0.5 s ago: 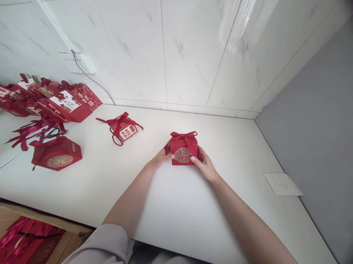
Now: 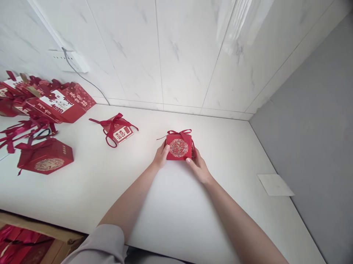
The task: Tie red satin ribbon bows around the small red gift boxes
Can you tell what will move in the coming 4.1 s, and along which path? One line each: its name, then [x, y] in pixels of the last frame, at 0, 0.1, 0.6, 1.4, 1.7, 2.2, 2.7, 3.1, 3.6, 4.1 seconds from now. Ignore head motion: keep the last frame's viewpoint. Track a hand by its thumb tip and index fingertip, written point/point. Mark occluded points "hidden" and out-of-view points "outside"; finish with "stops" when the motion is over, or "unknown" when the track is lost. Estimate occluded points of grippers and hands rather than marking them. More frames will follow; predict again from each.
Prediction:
red gift box with round gold emblem: [179, 146] [175, 146] [174, 145] [164, 136] [157, 135] [158, 135] [160, 135] [176, 144] [188, 153] [187, 150]
left hand: [167, 144]/[173, 139] [162, 142]/[172, 139] [162, 142]/[171, 138] [155, 137]/[172, 137] [153, 137]/[169, 136] [153, 137]/[168, 136] [153, 137]/[170, 137] [173, 148]/[169, 136] [185, 173]/[187, 146] [181, 159]/[175, 138]
right hand: [187, 158]/[189, 143] [189, 159]/[190, 143] [186, 162]/[189, 144] [188, 159]/[188, 146] [187, 159]/[186, 147] [185, 161]/[184, 149] [184, 162]/[183, 150] [187, 159]/[193, 142] [203, 147]/[194, 142] [202, 149]/[188, 148]

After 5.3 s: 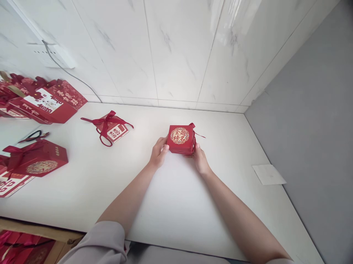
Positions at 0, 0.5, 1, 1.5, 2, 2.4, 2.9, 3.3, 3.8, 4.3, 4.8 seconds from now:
red gift box with round gold emblem: [181, 139] [184, 141] [183, 139] [172, 144] [177, 143] [184, 140] [182, 136] [180, 138] [182, 133] [174, 137] [159, 130]
left hand: [169, 145]/[174, 139] [173, 147]/[175, 138] [172, 146]/[170, 135] [159, 136]/[168, 140] [159, 139]/[172, 137] [172, 149]/[173, 133] [167, 144]/[174, 134] [164, 140]/[175, 149] [163, 141]/[174, 140] [164, 140]/[173, 137] [150, 135]/[166, 136]
right hand: [197, 143]/[188, 137] [188, 150]/[189, 135] [180, 154]/[194, 134] [185, 153]/[190, 148] unknown

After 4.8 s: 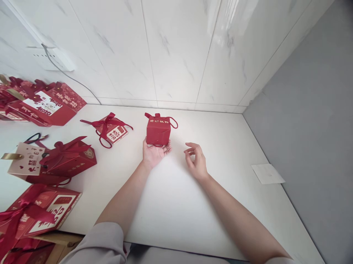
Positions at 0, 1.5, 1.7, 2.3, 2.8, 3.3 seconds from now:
red gift box with round gold emblem: [158, 131] hidden hidden [176, 169] [176, 169] [187, 181]
right hand: [188, 153]/[186, 145] [188, 151]/[186, 147] [189, 150]/[186, 147] [203, 144]/[192, 143] stops

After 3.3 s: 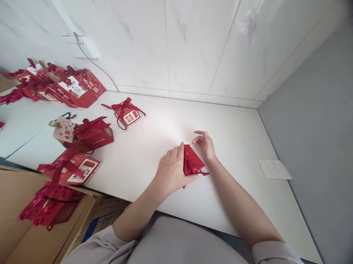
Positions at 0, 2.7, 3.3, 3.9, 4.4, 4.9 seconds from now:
small red gift box with white label: [128, 114] [128, 114] [128, 114] [128, 114] [128, 114] [145, 110]
red gift box with gold lettering and large bow: [74, 168] [78, 168] [186, 152] stops
red gift box with cartoon card and gold loop: [90, 135] [90, 135] [90, 135] [90, 135] [119, 131] [145, 128]
left hand: [201, 176]/[191, 149] [71, 166]/[58, 159] [161, 153]/[163, 141] [186, 152]/[187, 140] unknown
right hand: [207, 132]/[194, 133] [189, 142]/[188, 143] [201, 141]/[193, 143] [209, 136]/[202, 139] [206, 141]/[200, 143] [203, 141]/[199, 144]

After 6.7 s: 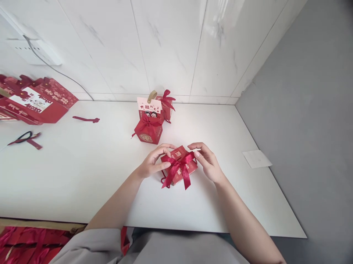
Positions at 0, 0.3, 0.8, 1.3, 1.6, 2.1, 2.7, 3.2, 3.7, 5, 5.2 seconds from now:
red gift box with gold lettering and large bow: [179, 164] [178, 165] [175, 164] [178, 161] [178, 162] [184, 165] [185, 166] [185, 167] [186, 166] [186, 169] [186, 170]
left hand: [170, 163]/[169, 160] [170, 159]/[166, 164] [159, 149]/[158, 163] [175, 172]/[174, 182] [174, 168]/[173, 178] [174, 180]/[173, 184] [173, 180]/[172, 183] [170, 183]/[167, 184] [175, 173]/[174, 182] [171, 181]/[170, 188] [172, 183]/[171, 189]
right hand: [195, 151]/[190, 151] [191, 158]/[188, 157] [190, 163]/[192, 169] [189, 161]/[189, 169] [188, 161]/[188, 169] [190, 158]/[193, 167] [193, 154]/[199, 165] [194, 153]/[200, 164] [199, 150]/[199, 167] [194, 155]/[193, 167] [194, 154]/[192, 166]

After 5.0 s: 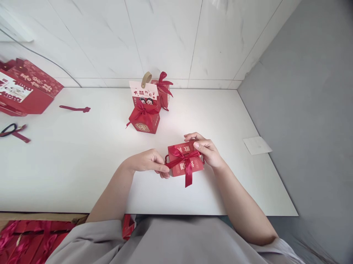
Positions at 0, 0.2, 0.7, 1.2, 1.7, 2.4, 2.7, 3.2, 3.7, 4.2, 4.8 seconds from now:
red gift box with gold lettering and large bow: [185, 158] [185, 159] [185, 159] [180, 152] [180, 152] [179, 152] [179, 151] [179, 153] [178, 153] stops
left hand: [170, 171]/[169, 177] [170, 172]/[170, 178] [157, 190]/[161, 186] [163, 145]/[161, 130] [172, 152]/[168, 154] [169, 145]/[164, 154] [169, 144]/[165, 154] [170, 146]/[166, 154] [170, 145]/[166, 154] [171, 143]/[166, 153] [171, 144]/[164, 155]
right hand: [194, 143]/[192, 156] [193, 142]/[191, 155] [205, 133]/[202, 137] [198, 157]/[204, 163] [193, 153]/[199, 164] [194, 152]/[198, 162] [195, 151]/[200, 160] [196, 154]/[208, 162] [194, 154]/[194, 164] [194, 158]/[194, 168] [192, 159]/[195, 171]

